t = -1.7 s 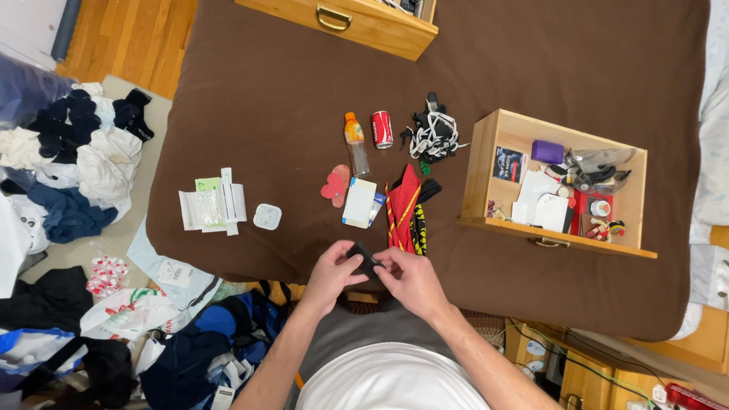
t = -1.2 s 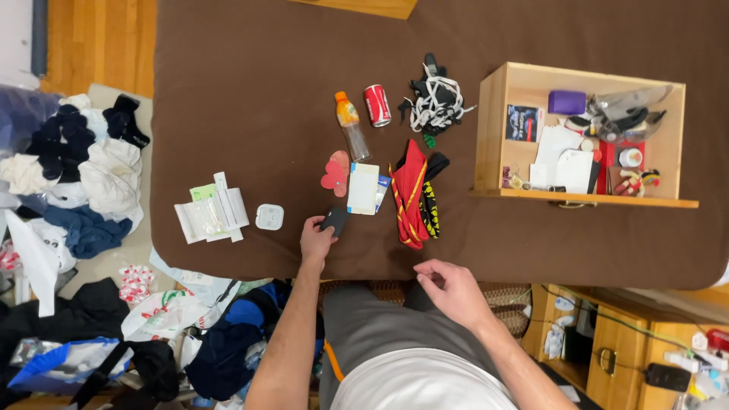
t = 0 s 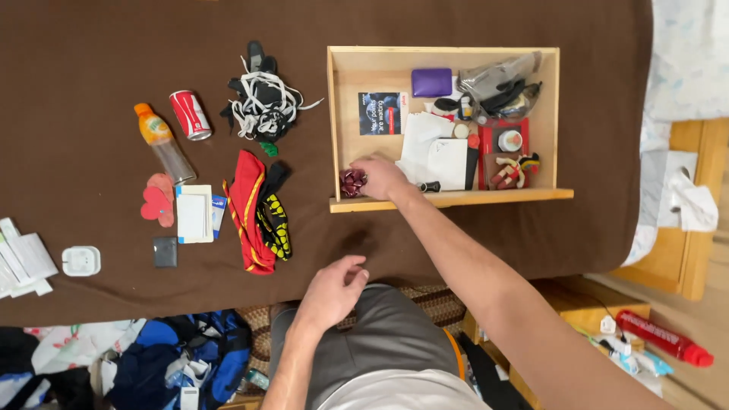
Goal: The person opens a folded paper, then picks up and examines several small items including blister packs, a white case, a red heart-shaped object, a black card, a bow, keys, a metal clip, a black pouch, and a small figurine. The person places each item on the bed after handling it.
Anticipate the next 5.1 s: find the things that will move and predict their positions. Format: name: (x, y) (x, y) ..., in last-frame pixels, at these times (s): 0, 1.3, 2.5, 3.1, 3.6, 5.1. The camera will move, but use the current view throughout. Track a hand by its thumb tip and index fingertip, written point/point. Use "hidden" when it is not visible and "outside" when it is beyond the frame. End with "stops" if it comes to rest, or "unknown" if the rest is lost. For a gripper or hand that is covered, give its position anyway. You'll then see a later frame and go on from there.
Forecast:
maroon gift bow: (353, 181) (321, 222) (235, 273) (183, 275) (182, 282) (182, 282)
square gold keychain: hidden (369, 182) (298, 221) (236, 256) (211, 270) (233, 260)
left hand: (364, 275)/(365, 260) (314, 225)/(320, 219) (213, 275)/(219, 278) (153, 278)/(148, 270) (206, 281)/(206, 260) (359, 263)/(359, 254)
right hand: (357, 187)/(349, 168) (373, 193)/(374, 174) (299, 229)/(288, 210) (239, 256)/(228, 258) (204, 284)/(199, 269) (383, 187)/(394, 176)

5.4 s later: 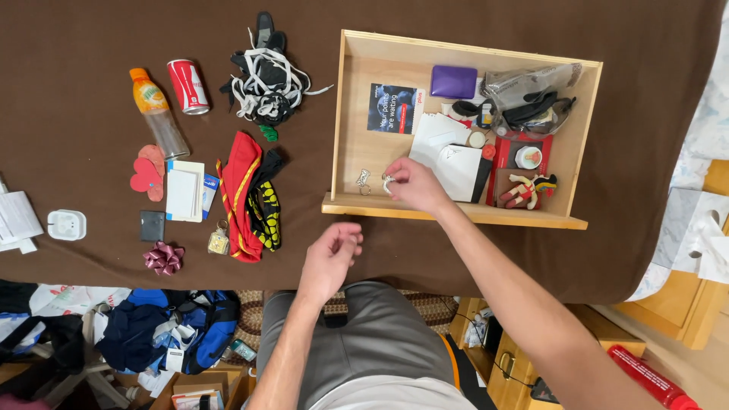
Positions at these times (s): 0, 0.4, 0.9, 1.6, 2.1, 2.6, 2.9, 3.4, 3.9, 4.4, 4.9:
round silver keychain: (388, 183) (358, 245) (336, 246) (320, 251) (318, 252) (299, 254) (272, 260) (199, 280) (154, 298) (106, 317) (106, 319)
silver rectangular tag keychain: (363, 179) (363, 179) (362, 187) (359, 181) (357, 177) (361, 210) (334, 247) (210, 276) (162, 290) (136, 298) (129, 305)
left hand: (351, 241)/(359, 230) (350, 228)/(366, 218) (320, 235)/(339, 222) (305, 242)/(327, 225) (303, 243)/(323, 225) (287, 243)/(306, 226) (262, 249)/(284, 229) (238, 287)/(229, 264) (141, 300)/(164, 280) (67, 283)/(143, 282) (67, 291)/(141, 285)
right hand: (391, 191)/(388, 177) (364, 253)/(352, 239) (368, 191)/(357, 186) (363, 193)/(370, 193) (362, 180)/(363, 172) (370, 194)/(370, 203) (378, 200)/(316, 200) (266, 258)/(214, 221) (197, 262)/(183, 229) (153, 281)/(146, 241) (142, 294)/(139, 251)

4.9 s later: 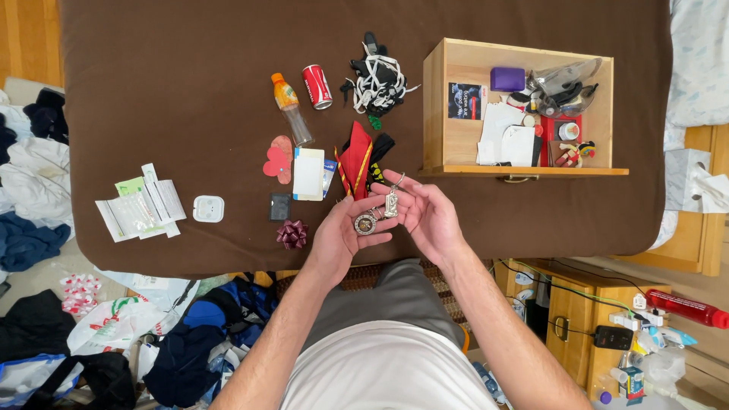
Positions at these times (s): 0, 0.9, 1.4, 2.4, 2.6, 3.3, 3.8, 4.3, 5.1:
round silver keychain: (364, 223) (361, 208) (350, 212) (312, 219) stops
silver rectangular tag keychain: (392, 204) hidden hidden (331, 237) (325, 238) (324, 231) stops
black fob keychain: (503, 164) (503, 164) (503, 164) (503, 164) (503, 164) (503, 164) (503, 164) (497, 175) (485, 195)
left hand: (349, 195)/(386, 197) (348, 211)/(355, 175) (333, 214)/(342, 183) (305, 224)/(310, 212) (303, 234)/(307, 222) (343, 236)/(348, 237) (414, 231)/(416, 229) (483, 231)/(480, 232) (519, 159)/(524, 162)
right hand: (416, 186)/(384, 170) (368, 217)/(364, 207) (361, 218)/(358, 213) (335, 246)/(328, 241) (327, 243)/(321, 231) (445, 231)/(435, 226) (545, 147)/(537, 147) (495, 172)/(503, 167) (531, 166)/(526, 169)

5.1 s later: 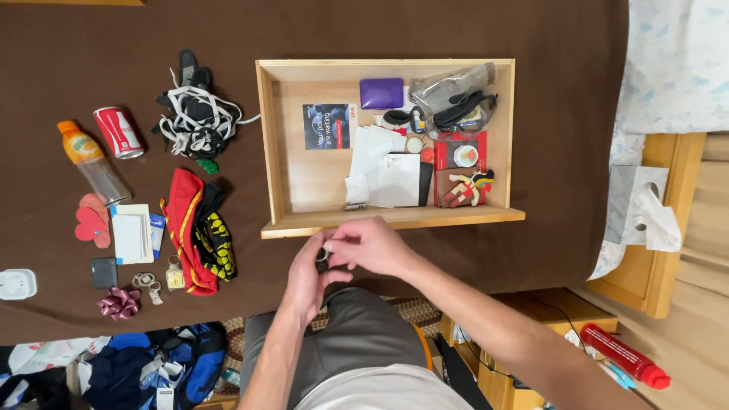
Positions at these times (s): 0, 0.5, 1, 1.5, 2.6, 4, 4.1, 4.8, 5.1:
black fob keychain: (322, 257) (304, 312) (302, 307) (315, 318) (293, 271) hidden hidden hidden hidden
silver nail clipper: (355, 206) (355, 206) (351, 205) (351, 204) (336, 276) (301, 288) (298, 290) (243, 311) (133, 351)
left hand: (322, 234)/(343, 230) (300, 286)/(315, 286) (299, 294)/(313, 293) (301, 293)/(315, 293) (314, 284)/(308, 256) (285, 302)/(302, 300) (277, 309)/(300, 314) (236, 321)/(244, 319) (122, 343)/(139, 343)
right hand: (329, 248)/(327, 250) (361, 206)/(355, 210) (355, 204)/(354, 200) (354, 206)/(356, 201) (337, 284)/(329, 272) (306, 287)/(304, 281) (306, 290)/(304, 283) (283, 308)/(273, 293) (234, 331)/(228, 324)

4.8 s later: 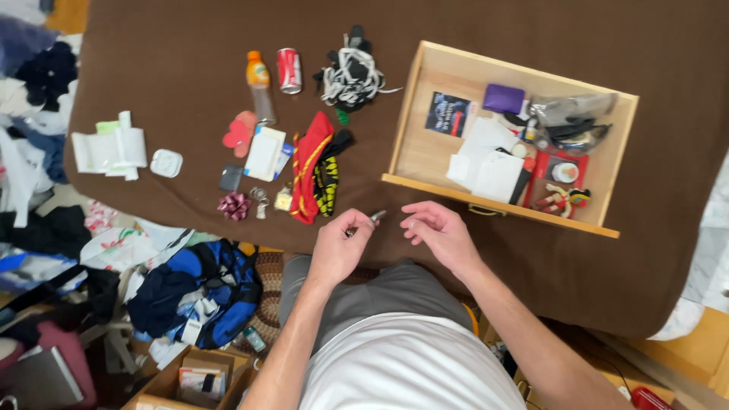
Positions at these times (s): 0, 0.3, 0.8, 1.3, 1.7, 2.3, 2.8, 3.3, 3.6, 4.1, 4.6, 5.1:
black fob keychain: hidden hidden hidden (169, 203) (175, 199) (204, 197) (228, 217) (221, 231) (209, 198) (204, 186) (195, 190) (195, 190)
silver nail clipper: (377, 216) (260, 234) (207, 204) hidden hidden hidden (205, 197) stops
left hand: (368, 224)/(371, 227) (252, 226)/(261, 232) (202, 196)/(209, 200) (159, 183)/(184, 181) (155, 178)/(188, 174) (192, 188)/(200, 183) (206, 232)/(190, 224) (208, 235)/(223, 224) (196, 203)/(206, 199) (202, 187)/(196, 187) (279, 201)/(287, 187) (386, 238)/(391, 233)
right hand: (409, 225)/(402, 212) (364, 232)/(357, 227) (270, 248)/(265, 243) (256, 242)/(251, 242) (239, 239)/(236, 234) (242, 242)/(238, 237) (236, 221)/(239, 215) (215, 238)/(219, 226) (225, 239)/(224, 227) (265, 247)/(263, 241) (322, 253)/(319, 248) (493, 210)/(492, 205)

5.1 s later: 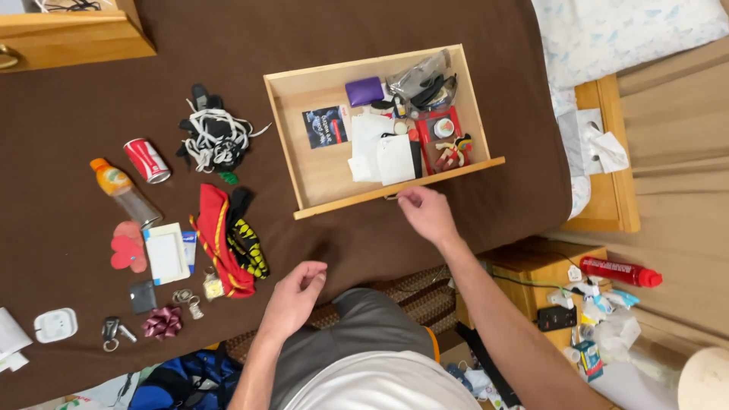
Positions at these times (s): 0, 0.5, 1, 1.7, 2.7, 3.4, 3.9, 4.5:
white square paper: (395, 159) (395, 159) (394, 155) (337, 203) (349, 166) (337, 160) stops
black leather wallet: (416, 159) (416, 159) (416, 159) (416, 159) (415, 151) (394, 164) (391, 182) (395, 175)
left hand: (322, 279)/(326, 270) (347, 264)/(350, 262) (364, 225)/(369, 223) (335, 208)/(344, 197) (346, 187)/(350, 178) (395, 155)/(381, 143) (372, 163)/(403, 168) (370, 178)/(403, 179)
right hand: (400, 200)/(397, 196) (401, 161)/(403, 130) (405, 143)/(403, 137) (405, 154)/(400, 149) (419, 157)/(418, 148) (403, 190)/(398, 159) (416, 181)/(417, 175) (439, 136)/(430, 136)

